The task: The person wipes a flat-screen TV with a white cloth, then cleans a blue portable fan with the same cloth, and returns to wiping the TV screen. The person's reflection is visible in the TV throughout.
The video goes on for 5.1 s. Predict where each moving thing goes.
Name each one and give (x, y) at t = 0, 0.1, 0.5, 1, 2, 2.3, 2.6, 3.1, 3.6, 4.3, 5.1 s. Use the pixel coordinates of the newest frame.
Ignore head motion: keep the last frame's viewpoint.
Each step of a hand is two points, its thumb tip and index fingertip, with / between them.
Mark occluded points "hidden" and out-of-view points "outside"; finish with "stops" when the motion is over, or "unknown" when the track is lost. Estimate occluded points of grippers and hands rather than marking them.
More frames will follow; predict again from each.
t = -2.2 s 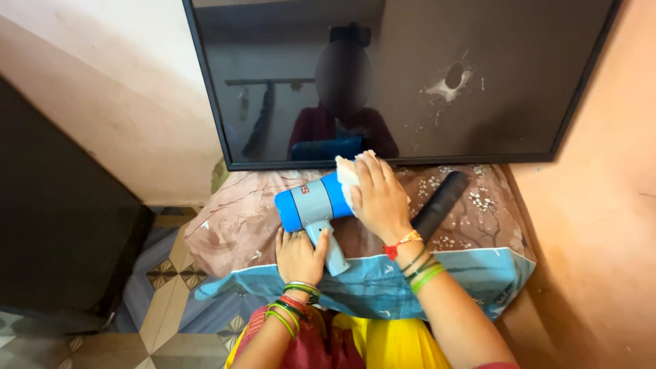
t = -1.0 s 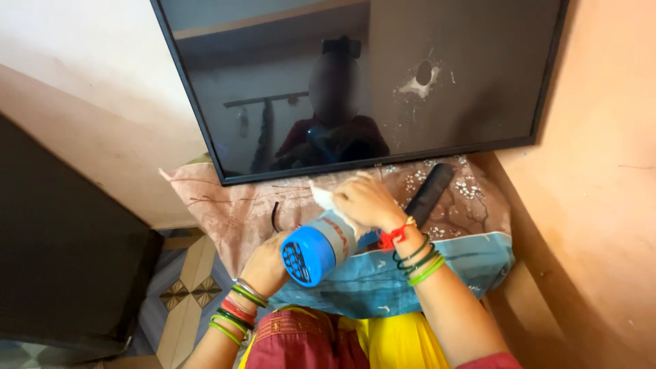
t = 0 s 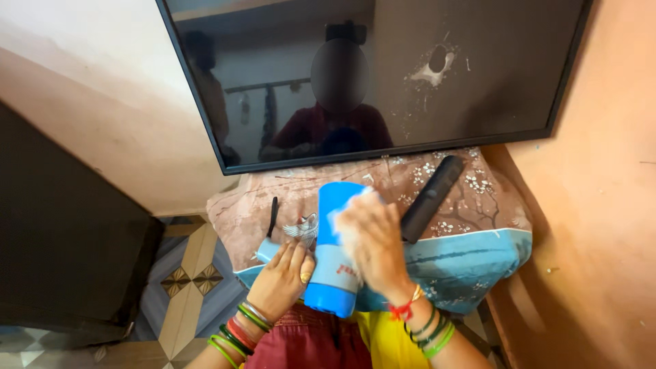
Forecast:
blue and grey megaphone: (336, 252) (333, 238) (279, 184) (284, 177) (291, 179) stops
white cloth: (354, 220) (378, 207) (371, 202) (378, 202) (442, 143) (350, 113) (323, 126) (359, 109) (387, 102) (354, 111) (250, 71)
left hand: (304, 271)/(305, 256) (299, 264)/(301, 252) (264, 193)/(251, 190) (274, 189)/(248, 171) (242, 158)/(243, 156) (241, 154)/(207, 162) (232, 165)/(213, 173) (236, 154)/(213, 161) (237, 154)/(214, 161) (235, 153)/(214, 161) (234, 154)/(221, 161)
right hand: (357, 232)/(345, 212) (387, 210)/(381, 189) (383, 205)/(375, 194) (393, 207)/(386, 201) (458, 139)/(451, 126) (351, 120)/(350, 100) (319, 141)/(314, 121) (333, 125)/(356, 97) (373, 115)/(390, 106) (346, 118)/(359, 99) (248, 102)/(228, 66)

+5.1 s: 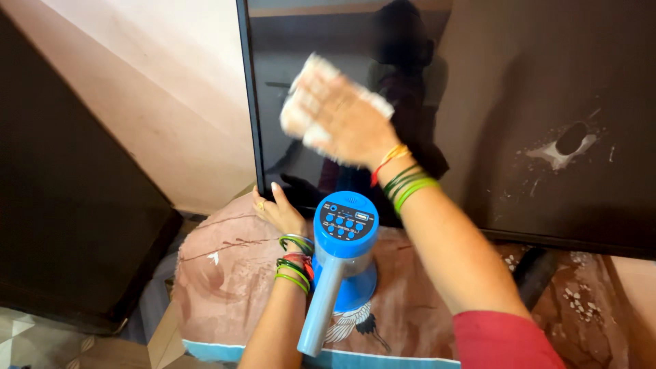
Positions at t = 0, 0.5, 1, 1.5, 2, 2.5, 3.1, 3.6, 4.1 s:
white cloth: (326, 105) (473, 122) (653, 145) (331, 182) (621, 146) (594, 43) (276, 106) (388, 122) hidden
left hand: (274, 185)/(257, 186) (278, 185)/(249, 189) (271, 187)/(249, 190) (270, 186)/(251, 187) (294, 183)/(249, 183) (297, 182)/(249, 182) (265, 194)/(251, 181) (286, 182)/(246, 175) (311, 182)/(259, 166)

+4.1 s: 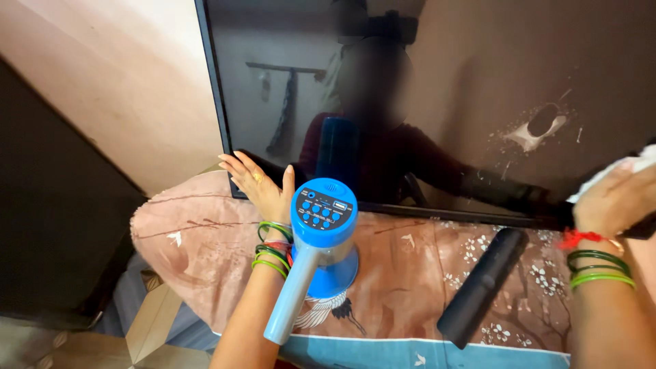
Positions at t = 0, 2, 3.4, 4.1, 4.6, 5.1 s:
white cloth: hidden hidden hidden (251, 103) (386, 48) outside
left hand: (291, 164)/(236, 149) (275, 166)/(228, 155) (270, 166)/(226, 158) (268, 170)/(227, 162) (273, 168)/(228, 160) (270, 168)/(222, 161)

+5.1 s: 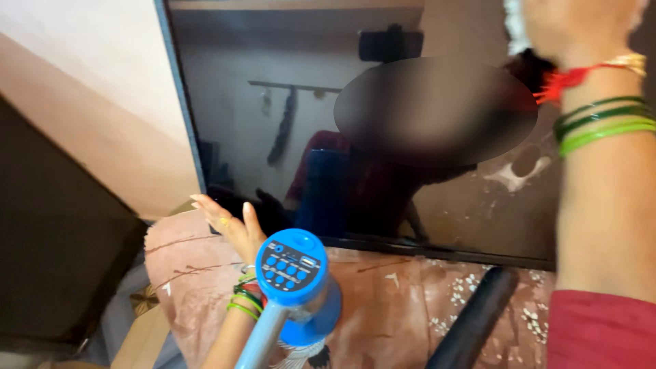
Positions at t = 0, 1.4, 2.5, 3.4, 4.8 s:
white cloth: (523, 23) (329, 49) (610, 192) (505, 183) (268, 197)
left hand: (247, 203)/(198, 196) (237, 204)/(196, 196) stops
right hand: (530, 5)/(549, 6) (294, 99)/(291, 44) (558, 187)/(643, 161) (460, 194)/(499, 154) (258, 237)/(231, 212)

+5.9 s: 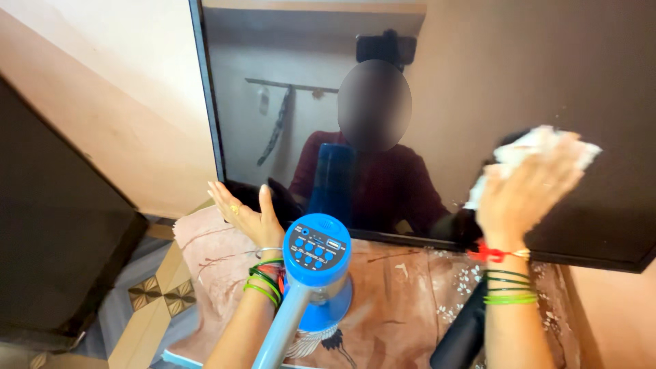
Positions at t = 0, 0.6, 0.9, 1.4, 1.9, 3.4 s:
white cloth: (533, 159) (502, 152) (554, 159) (515, 155) (520, 139) (531, 135)
left hand: (266, 186)/(215, 182) (280, 187)/(215, 183) (282, 188)/(216, 184) (282, 190)/(218, 187) (282, 188)/(218, 184) outside
right hand: (493, 161)/(545, 131) (469, 165)/(500, 125) (526, 160)/(584, 136) (479, 162)/(526, 130) (475, 166)/(513, 127) (500, 163)/(502, 129)

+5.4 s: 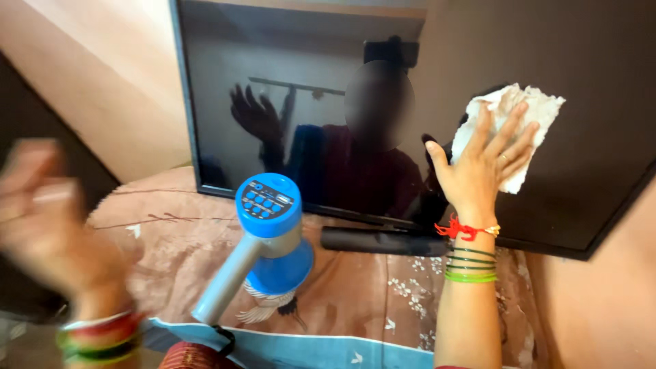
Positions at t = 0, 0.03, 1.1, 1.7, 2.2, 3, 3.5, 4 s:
white cloth: (507, 131) (507, 130) (473, 126) (346, 133) (524, 144) (480, 129) (471, 132) (460, 127)
left hand: (107, 185)/(76, 149) (107, 185)/(76, 149) (248, 135)/(200, 124) (249, 138)/(204, 123) (252, 138)/(214, 123) stops
right hand: (428, 145)/(488, 105) (428, 145)/(486, 104) (403, 149)/(447, 105) (332, 174)/(319, 139) (501, 158)/(546, 138) (455, 141)/(487, 107) (446, 143)/(474, 112) (432, 144)/(462, 116)

